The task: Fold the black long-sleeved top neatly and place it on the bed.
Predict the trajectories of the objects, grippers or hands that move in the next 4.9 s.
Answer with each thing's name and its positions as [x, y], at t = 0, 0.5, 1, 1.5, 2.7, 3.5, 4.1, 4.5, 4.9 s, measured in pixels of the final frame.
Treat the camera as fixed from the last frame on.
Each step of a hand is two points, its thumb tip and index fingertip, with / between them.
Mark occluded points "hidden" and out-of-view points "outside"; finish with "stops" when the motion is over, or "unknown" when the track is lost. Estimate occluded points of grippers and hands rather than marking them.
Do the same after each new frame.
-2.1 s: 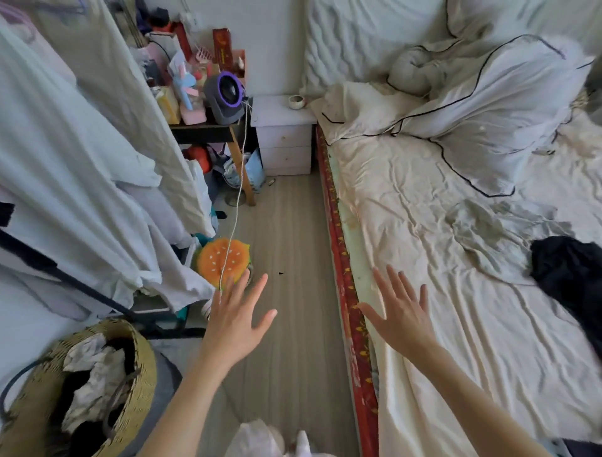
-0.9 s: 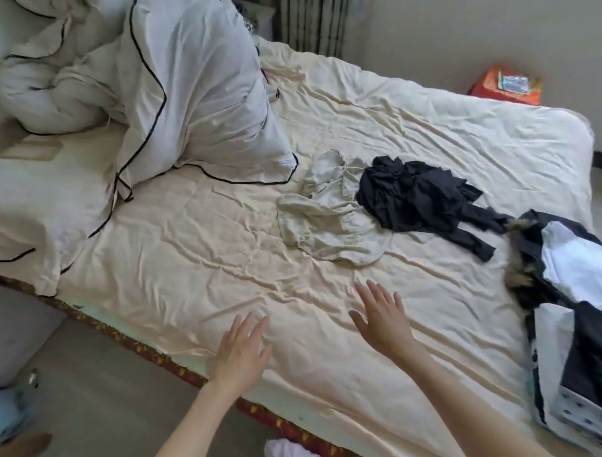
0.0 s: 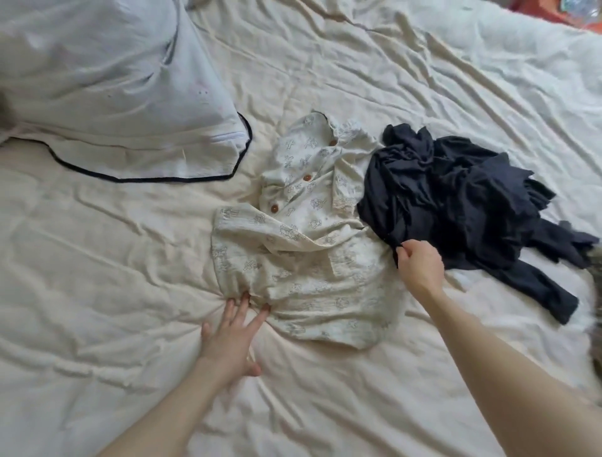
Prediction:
black long-sleeved top: [451, 203] [565, 343] hidden hidden hidden hidden hidden hidden hidden
left hand: [259, 365]/[265, 302] [236, 425]/[259, 372] unknown
right hand: [406, 247]/[404, 260] [427, 373]/[421, 408] unknown

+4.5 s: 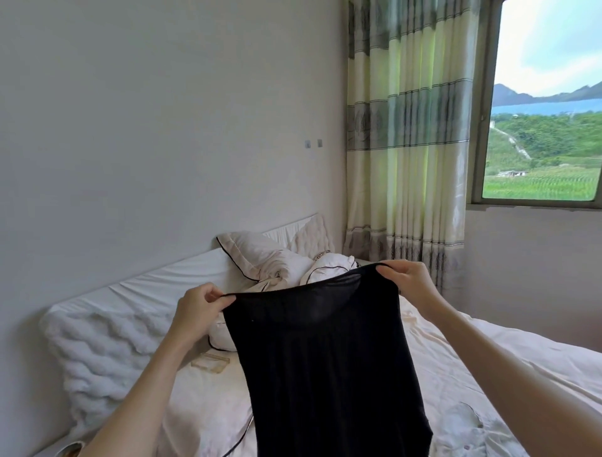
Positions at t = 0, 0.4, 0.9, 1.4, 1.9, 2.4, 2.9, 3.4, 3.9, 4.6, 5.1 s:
black long-sleeved top: [329, 386] [321, 379] [311, 398] outside outside outside outside outside outside outside outside
left hand: [232, 297]/[227, 301] [239, 295]/[235, 302] [217, 319]/[223, 308] [215, 364]/[217, 367] outside outside [235, 399]/[230, 402] [262, 420]/[257, 420] [267, 427]/[261, 427] outside outside
right hand: [378, 267]/[371, 263] [381, 265]/[377, 269] [382, 284]/[379, 293] [381, 339]/[381, 343] outside/[428, 454] outside [351, 365]/[355, 371] [334, 404]/[336, 406] [329, 415]/[330, 416] outside outside

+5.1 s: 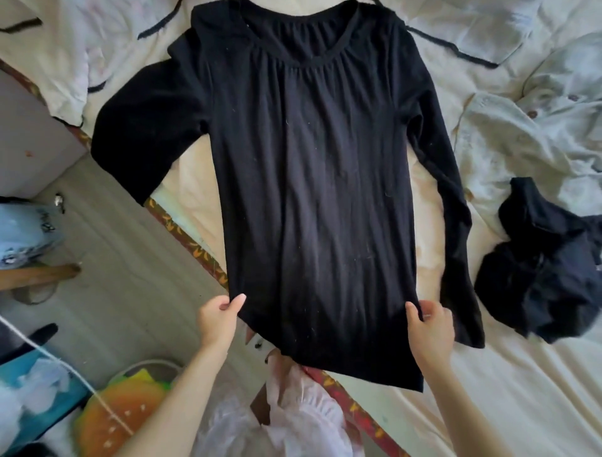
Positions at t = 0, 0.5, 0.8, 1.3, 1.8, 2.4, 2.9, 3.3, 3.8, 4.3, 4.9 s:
black long-sleeved top: [315, 193] [310, 194] [310, 195] [309, 197] [310, 208] [312, 209] [312, 198] [312, 165] [280, 150] [262, 150] [317, 184]
left hand: [239, 296]/[229, 315] [175, 297]/[184, 294] [231, 328]/[222, 334] [179, 325]/[184, 339] [176, 333]/[183, 327] [205, 346]/[209, 341] [134, 195]/[146, 191] [129, 100]/[117, 89] [48, 91]/[52, 102] [64, 29]/[61, 36] [197, 144]/[186, 109]
right hand: [413, 301]/[413, 309] [457, 310]/[451, 312] [402, 323]/[406, 336] [457, 356]/[445, 353] [436, 336]/[418, 351] [457, 359]/[451, 346] [308, 199]/[314, 184] [218, 140]/[221, 110] [197, 133]/[201, 104] [210, 147]/[220, 111] [323, 222]/[342, 190]

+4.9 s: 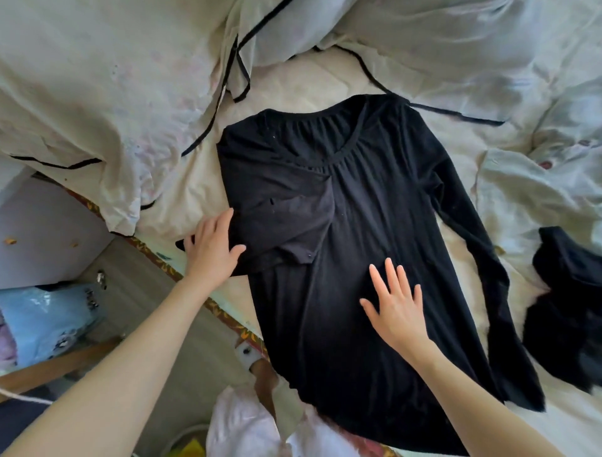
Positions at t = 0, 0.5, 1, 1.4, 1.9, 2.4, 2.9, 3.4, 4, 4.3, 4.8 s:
black long-sleeved top: [353, 264] [353, 266] [349, 265] [353, 255] [334, 255] [343, 257] [339, 254] [346, 258] [332, 247] [330, 245] [338, 256]
left hand: [240, 243]/[227, 212] [408, 236]/[401, 222] [312, 253]/[324, 228] [308, 244]/[315, 237] [304, 297]/[313, 290] [251, 219]/[250, 225] [232, 233]/[236, 237] [231, 223]/[228, 221] [208, 220]/[207, 220] [215, 221]/[205, 214] [347, 343]/[366, 330]
right hand: [362, 296]/[375, 262] [458, 271]/[446, 267] [398, 254]/[437, 232] [472, 263]/[468, 254] [480, 319]/[475, 311] [479, 322]/[474, 330] [479, 343]/[478, 339] [301, 175]/[301, 179] [220, 135]/[230, 145] [273, 155]/[269, 155] [411, 297]/[420, 289]

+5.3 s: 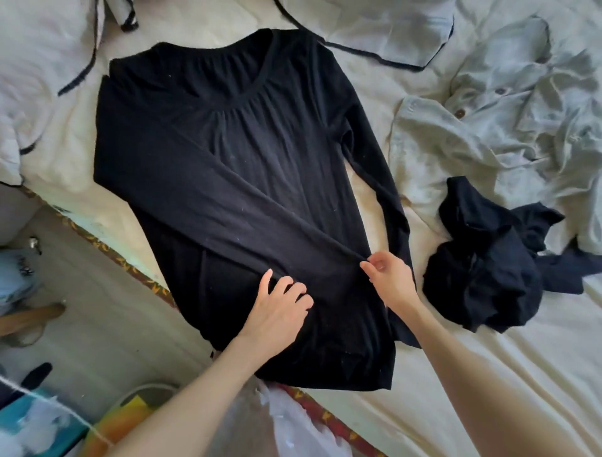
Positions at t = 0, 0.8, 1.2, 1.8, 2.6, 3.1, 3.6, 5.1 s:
black long-sleeved top: [254, 207] [264, 213] [255, 213] [254, 210] [259, 177] [261, 179] [254, 192] [246, 203]
left hand: [302, 312]/[304, 304] [311, 249]/[320, 248] [281, 239]/[280, 238] [227, 188]/[223, 180] [306, 67]/[308, 72] [312, 62]/[309, 53] [241, 217]/[240, 212] [173, 282]/[184, 279]
right hand: [364, 260]/[366, 261] [411, 252]/[412, 246] [334, 268]/[329, 251] [341, 178]/[335, 185] [328, 137]/[324, 146] [346, 139]/[346, 143] [300, 244]/[299, 236] [210, 313]/[190, 307]

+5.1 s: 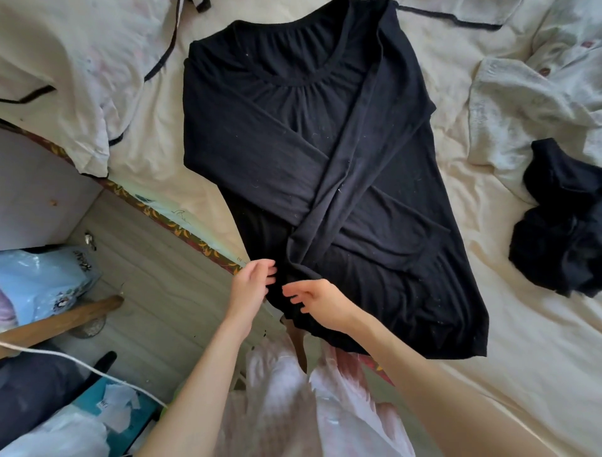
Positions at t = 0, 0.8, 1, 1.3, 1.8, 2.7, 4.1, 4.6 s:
black long-sleeved top: [334, 179] [324, 182] [322, 179] [324, 181] [324, 181] [346, 199] [320, 138] [320, 125]
left hand: [266, 262]/[276, 258] [266, 271]/[280, 263] [277, 275]/[284, 272] [277, 289]/[276, 283] [279, 285]/[260, 275] [277, 330]/[280, 330] [214, 147]/[217, 127] [190, 94]/[194, 88]
right hand: [305, 290]/[282, 286] [310, 244]/[303, 245] [317, 259]/[319, 260] [318, 282]/[330, 286] [437, 273]/[447, 272] [487, 272]/[478, 273] [428, 97]/[421, 85] [422, 50]/[419, 48]

